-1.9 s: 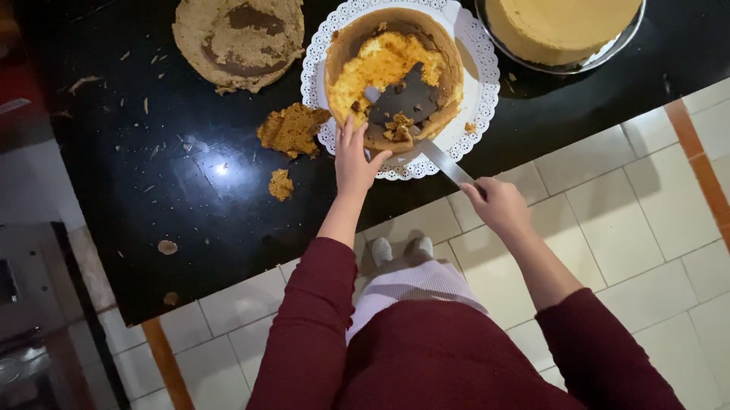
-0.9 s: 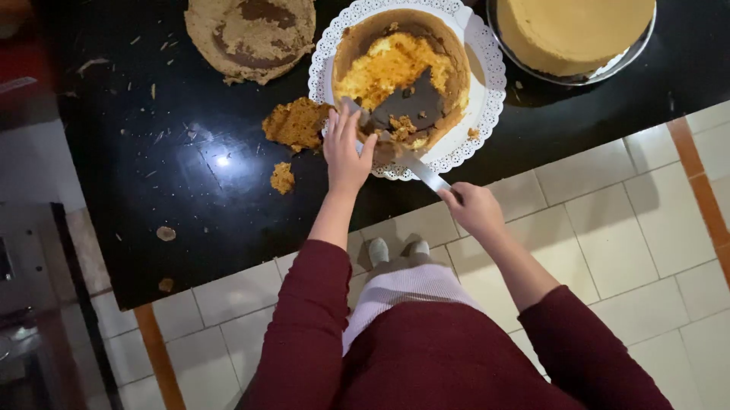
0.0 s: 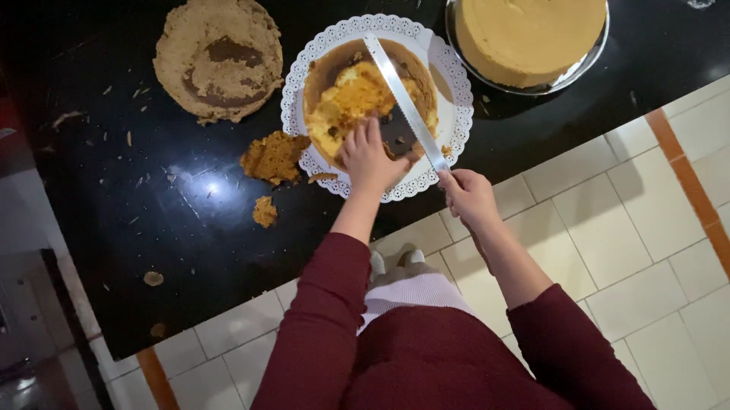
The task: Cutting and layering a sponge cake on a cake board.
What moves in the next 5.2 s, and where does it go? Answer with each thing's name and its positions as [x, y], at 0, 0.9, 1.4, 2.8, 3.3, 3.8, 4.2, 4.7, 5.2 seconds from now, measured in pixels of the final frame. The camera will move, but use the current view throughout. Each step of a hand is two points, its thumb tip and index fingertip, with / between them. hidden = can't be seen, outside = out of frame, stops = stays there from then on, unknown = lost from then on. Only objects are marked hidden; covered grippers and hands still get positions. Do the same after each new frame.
long serrated knife with wooden handle: [428, 143] [448, 135] [458, 126] [470, 177] [473, 198] [457, 189] [465, 223] [449, 213] [446, 216]
dark flat piece of cake crust: [395, 132] [329, 122] [267, 164] [253, 177] stops
left hand: [410, 161]/[372, 116] [334, 134]/[330, 127] [308, 172]/[253, 142] [378, 209]/[380, 224] [327, 188]/[321, 175] [408, 185]/[390, 137] [401, 173]/[391, 138] [397, 166]/[387, 135] [397, 162]/[386, 133]
right hand: [441, 172]/[441, 189] [451, 163]/[453, 171] [463, 169]/[463, 184] [478, 202]/[479, 211] [480, 210]/[480, 201] [459, 205]/[460, 185] [470, 242]/[471, 222] [452, 227]/[452, 203] [449, 230]/[448, 209]

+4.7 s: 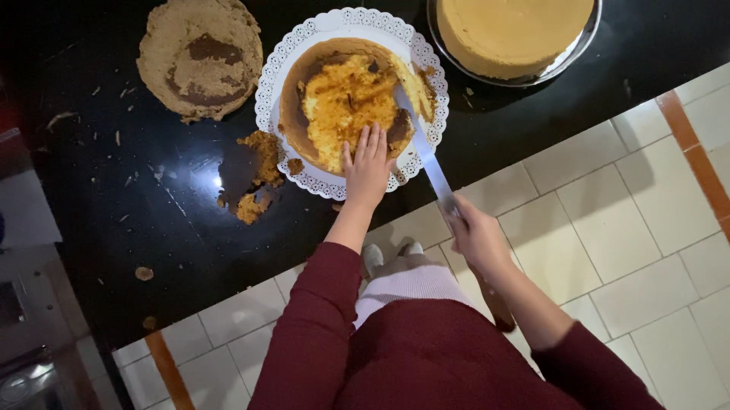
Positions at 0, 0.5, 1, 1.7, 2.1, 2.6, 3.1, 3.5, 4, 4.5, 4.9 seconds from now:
long serrated knife with wooden handle: [448, 205] [445, 209] [485, 206] [501, 231] [493, 234] [457, 193] [415, 122] [400, 121] [432, 136] [438, 155] [441, 158]
strip of cake crust: hidden hidden hidden [393, 155] [393, 155] [380, 152] [394, 152] [385, 161] [234, 147] [237, 159] [220, 180]
left hand: [394, 161]/[383, 130] [395, 157]/[382, 128] [399, 159]/[380, 129] [393, 169]/[382, 129] [393, 169]/[386, 136] [373, 163]/[377, 139] [393, 159]/[374, 133] [388, 163]/[389, 151] [280, 151]/[260, 136] [291, 172]/[289, 164] [275, 173]/[267, 166]
right hand: [452, 219]/[450, 195] [449, 222]/[446, 201] [490, 216]/[488, 196] [499, 236]/[493, 217] [493, 241]/[486, 220] [455, 197]/[443, 181] [409, 161]/[429, 155] [396, 159]/[414, 152] [424, 173]/[443, 173] [425, 193]/[447, 194] [428, 190]/[448, 195]

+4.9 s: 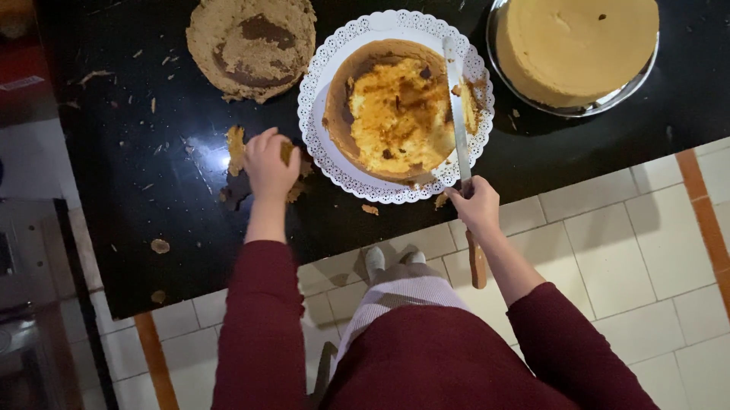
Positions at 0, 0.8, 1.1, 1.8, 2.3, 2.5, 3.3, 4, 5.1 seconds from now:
long serrated knife with wooden handle: [463, 159] [501, 144] [497, 153] [519, 209] [539, 202] [535, 212] [542, 196] [534, 194] [531, 204]
trimmed sponge cake: [394, 109] [415, 116] [409, 110] [405, 91] [408, 90] [412, 85] [406, 87] [403, 91] [405, 100]
left hand: [293, 151]/[286, 143] [351, 190]/[352, 193] [323, 155]/[320, 171] [358, 187]/[366, 199] [401, 198]/[394, 187] [412, 193]/[405, 189] [432, 199]/[430, 186] [422, 203]/[421, 191] [420, 215]/[421, 201]
right hand: [445, 190]/[463, 198] [479, 175]/[502, 184] [479, 183]/[500, 192] [510, 210]/[523, 216] [529, 200]/[547, 213] [531, 216]/[547, 226] [531, 195]/[550, 211] [522, 187]/[540, 200] [522, 204]/[538, 215]

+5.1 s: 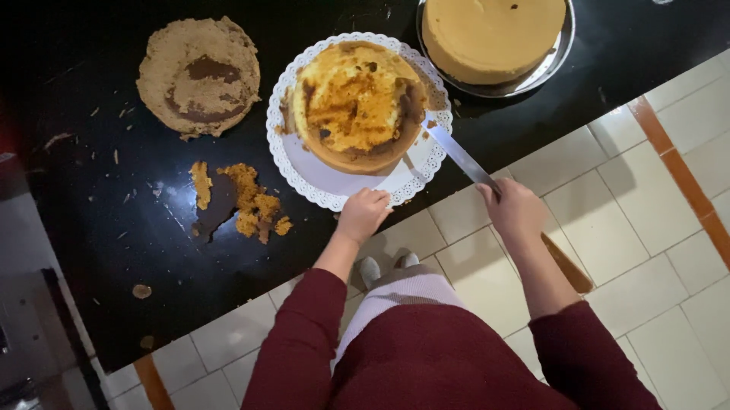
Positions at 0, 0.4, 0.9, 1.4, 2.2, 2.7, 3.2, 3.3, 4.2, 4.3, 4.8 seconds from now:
long serrated knife with wooden handle: [488, 186] [491, 195] [473, 177] [479, 181] [484, 189] [486, 192] [472, 198] [478, 206] [465, 201] [461, 212] [467, 203]
trimmed sponge cake: [358, 106] [359, 101] [354, 97] [353, 99] [358, 95] [350, 97] [342, 100] stops
white lace-edged cake board: [359, 122] [360, 118] [356, 113] [358, 113] [363, 109] [357, 110] [350, 113] stops
left hand: [389, 213]/[387, 200] [407, 200]/[402, 188] [370, 206]/[366, 189] [394, 200]/[387, 186] [387, 201]/[379, 180] [389, 200]/[380, 178] [393, 196]/[379, 177] [395, 196]/[382, 178] [398, 191]/[386, 172] [401, 189]/[389, 174] [352, 208]/[350, 192]
right hand: [480, 187]/[497, 195] [484, 202]/[502, 214] [465, 178]/[482, 189] [469, 182]/[487, 190] [476, 188]/[493, 197] [474, 188]/[492, 198] [461, 198]/[480, 206] [466, 203]/[487, 213] [455, 201]/[473, 207] [450, 212]/[469, 219] [456, 204]/[473, 210]

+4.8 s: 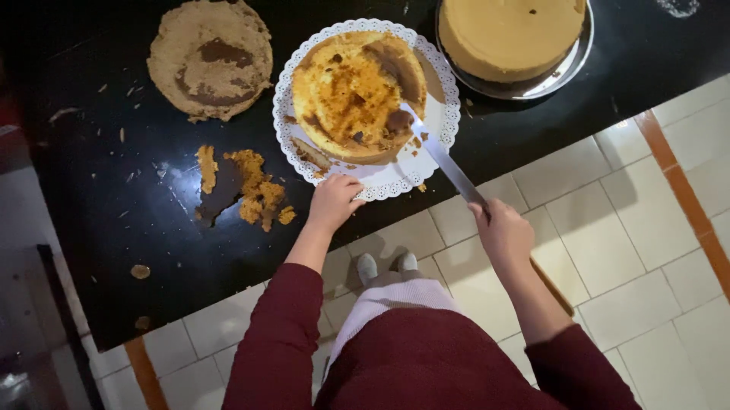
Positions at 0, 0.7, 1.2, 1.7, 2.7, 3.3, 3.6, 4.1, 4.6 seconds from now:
long serrated knife with wooden handle: [480, 205] [481, 193] [485, 201] [485, 205] [476, 131] [449, 116] [450, 125] stops
trimmed sponge cake: [359, 97] [356, 98] [355, 100] [354, 100] [360, 124] stops
white lace-edged cake board: [366, 109] [366, 110] [364, 112] [363, 111] [370, 135] stops
handful of cake trimmings: hidden hidden hidden hidden [381, 68] [381, 68] [366, 60] [379, 119] [382, 150]
left hand: [363, 205]/[361, 189] [395, 202]/[392, 189] [397, 202]/[392, 189] [396, 200]/[390, 190] [333, 192]/[325, 181] [338, 195]/[327, 184] [330, 194]/[323, 183] [319, 155]/[319, 136] [364, 153]/[370, 129]
right hand: [469, 206]/[485, 213] [474, 196]/[490, 199] [474, 203]/[491, 208] [474, 208]/[495, 220] [469, 121]/[472, 124] [440, 102]/[433, 87] [371, 77]/[357, 41] [388, 118]/[382, 102] [387, 154]/[388, 122]

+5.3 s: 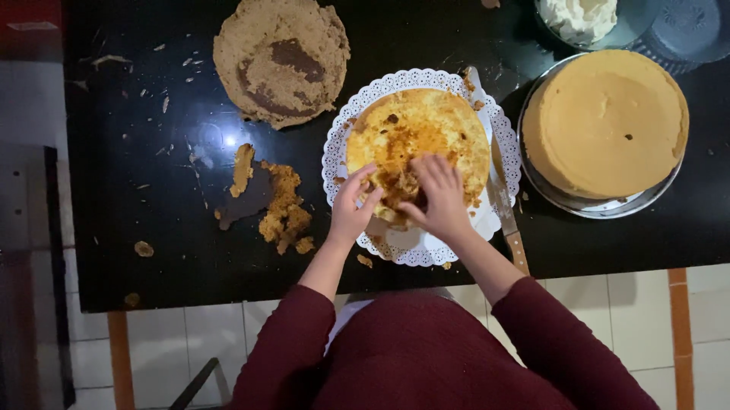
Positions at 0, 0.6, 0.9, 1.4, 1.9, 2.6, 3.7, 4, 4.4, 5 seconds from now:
long serrated knife with wooden handle: [498, 182] [498, 182] [498, 182] [498, 182] [498, 182] [498, 182] [498, 182] [454, 185] [443, 166] [404, 202]
handful of cake trimmings: [398, 189] [380, 216] [355, 221] [272, 229] [266, 222] [246, 219] [207, 196] stops
left hand: [379, 190]/[374, 168] [371, 203]/[368, 186] [342, 196]/[358, 192] [252, 206]/[281, 198] [258, 197]/[281, 194] [248, 182]/[256, 184] [240, 192]/[237, 184] [280, 191]/[276, 175] [352, 174]/[354, 155] [337, 134]/[342, 136]
right hand: [399, 205]/[415, 159] [402, 221]/[402, 209] [354, 218]/[361, 203] [342, 156]/[335, 142] [330, 150]/[332, 147] [360, 209]/[352, 195] [433, 213]/[444, 199] [449, 244]/[468, 234] [441, 247]/[461, 235] [418, 260]/[432, 247]

